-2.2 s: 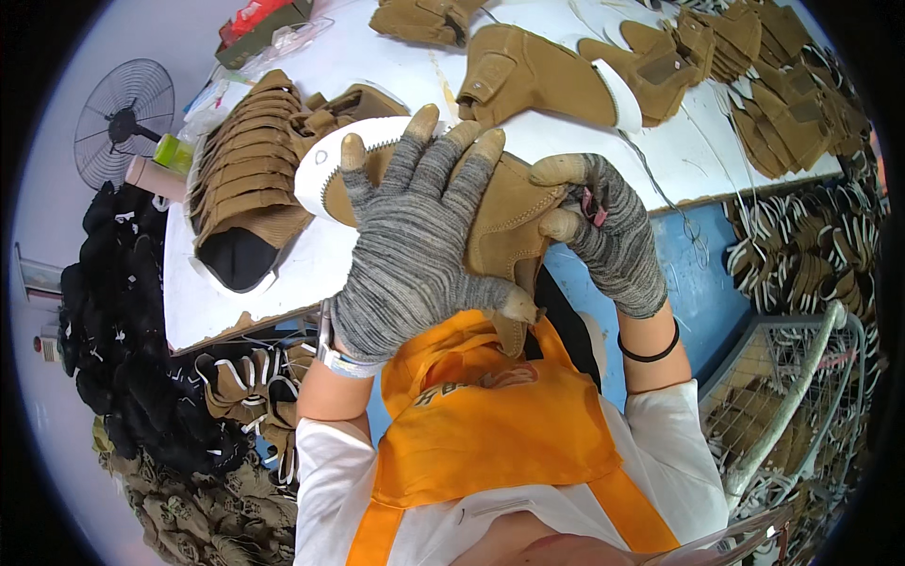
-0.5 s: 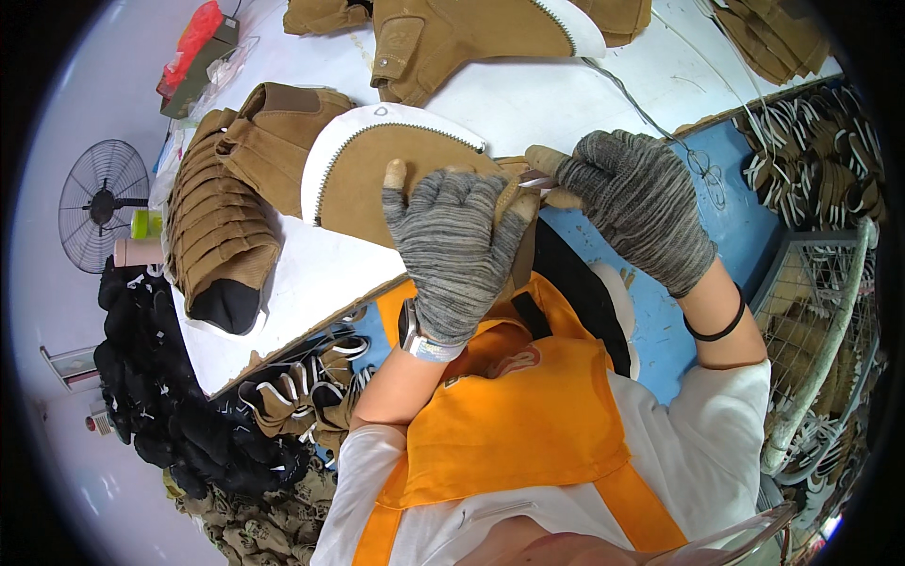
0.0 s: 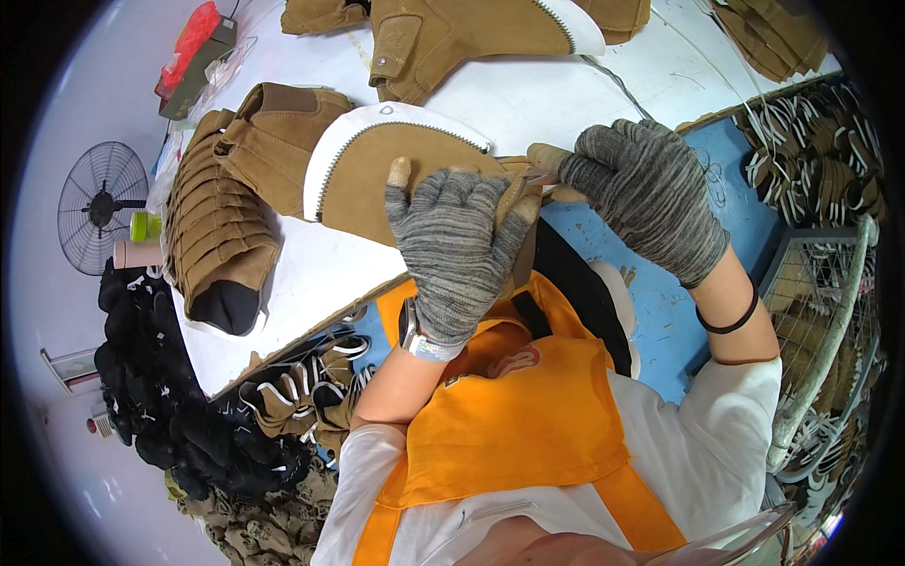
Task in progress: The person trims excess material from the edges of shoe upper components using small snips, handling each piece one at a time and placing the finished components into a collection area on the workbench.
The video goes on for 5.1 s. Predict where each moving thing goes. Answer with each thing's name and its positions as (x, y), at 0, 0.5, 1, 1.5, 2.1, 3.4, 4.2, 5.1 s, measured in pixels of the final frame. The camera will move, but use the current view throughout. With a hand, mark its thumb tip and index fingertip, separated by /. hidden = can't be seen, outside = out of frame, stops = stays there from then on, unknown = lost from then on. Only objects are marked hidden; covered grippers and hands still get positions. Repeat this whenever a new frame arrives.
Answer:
brown suede boot upper with white toe trim: (424, 191) (428, 188) (442, 196) (445, 194) (451, 185) stops
small pink-handled thread snips: (546, 181) (549, 190) (553, 185) (526, 197) (533, 197) (521, 199) stops
left hand: (521, 207)/(497, 187) (528, 212)/(504, 186) (530, 245)/(500, 200) (533, 236)/(512, 198) (542, 233)/(519, 196) (534, 230)/(520, 189) (538, 230)/(529, 191) (535, 234)/(512, 197)
right hand: (583, 186)/(559, 166) (577, 180)/(575, 167) (569, 191)/(542, 162) (544, 189)/(517, 161) (563, 192)/(533, 173) (550, 187)/(503, 177) (547, 192)/(515, 175) (557, 194)/(532, 178)

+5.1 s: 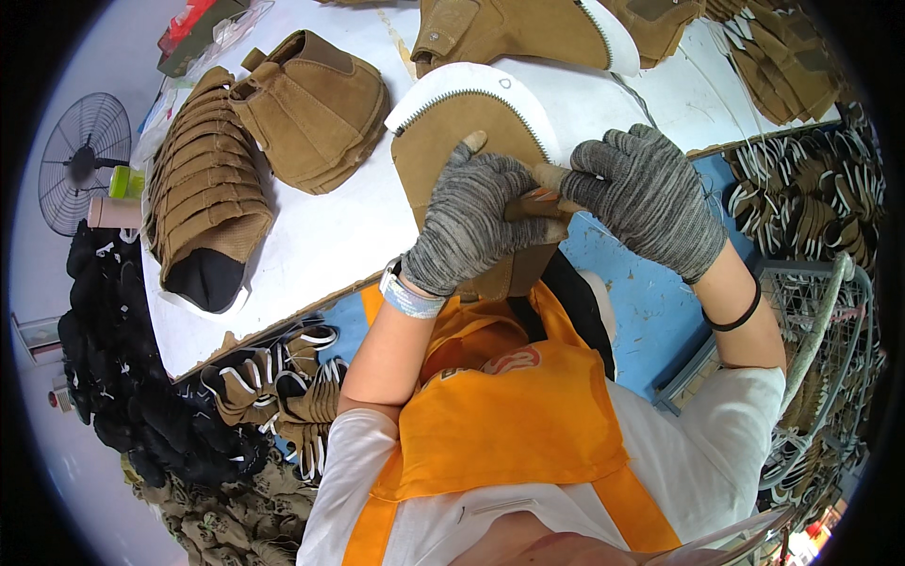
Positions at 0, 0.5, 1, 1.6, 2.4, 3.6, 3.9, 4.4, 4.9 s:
brown suede boot upper with white toe trim: (478, 177) (479, 179) (481, 175) (464, 168) (469, 178) (522, 124) (519, 124) (484, 97) (311, 70)
small pink-handled thread snips: (549, 197) (551, 188) (599, 180) (606, 213) (584, 179) (601, 123) (600, 123) (590, 87) (381, 13)
left hand: (555, 232)/(534, 195) (560, 234)/(534, 192) (555, 242)/(533, 190) (553, 249)/(505, 185) (417, 148)/(406, 119) (454, 137)/(450, 113) (398, 111)/(435, 112) (391, 120)/(377, 86) (248, 96)/(231, 92)
right hand: (585, 196)/(563, 178) (581, 188)/(561, 167) (571, 190)/(575, 185) (568, 213)/(580, 196) (549, 202)/(571, 199) (586, 125)/(531, 117) (578, 126)/(540, 119) (575, 93)/(526, 91) (369, 30)/(376, 32)

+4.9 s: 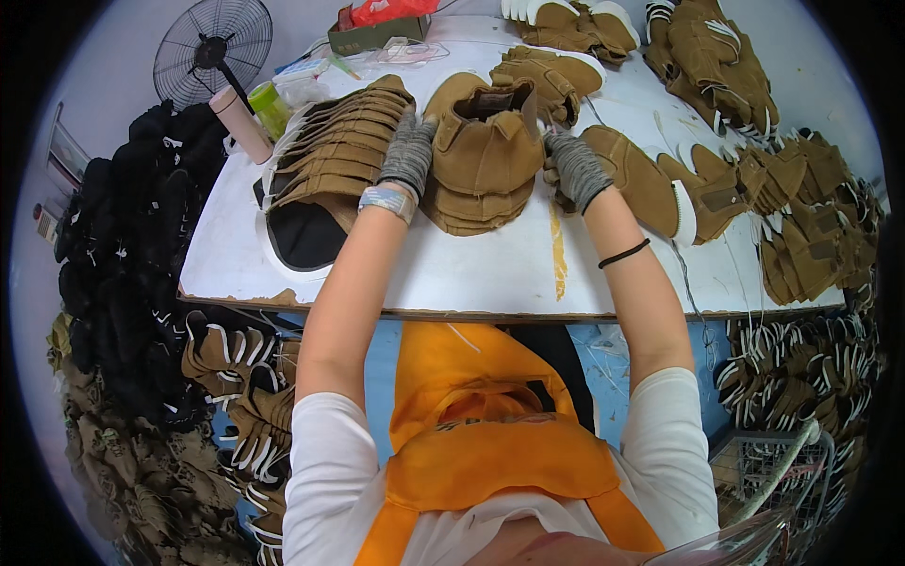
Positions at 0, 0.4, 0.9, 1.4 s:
brown suede boot upper with white toe trim: (482, 137) (479, 142) (489, 151) (499, 163)
small pink-handled thread snips: (552, 130) (534, 130) (599, 145) (676, 172)
left hand: (431, 123)/(413, 107) (439, 138)/(444, 136) (472, 101)/(481, 99) (448, 112)/(469, 113)
right hand: (538, 138)/(540, 141) (528, 136)/(536, 141) (498, 115)/(510, 110) (664, 162)/(674, 155)

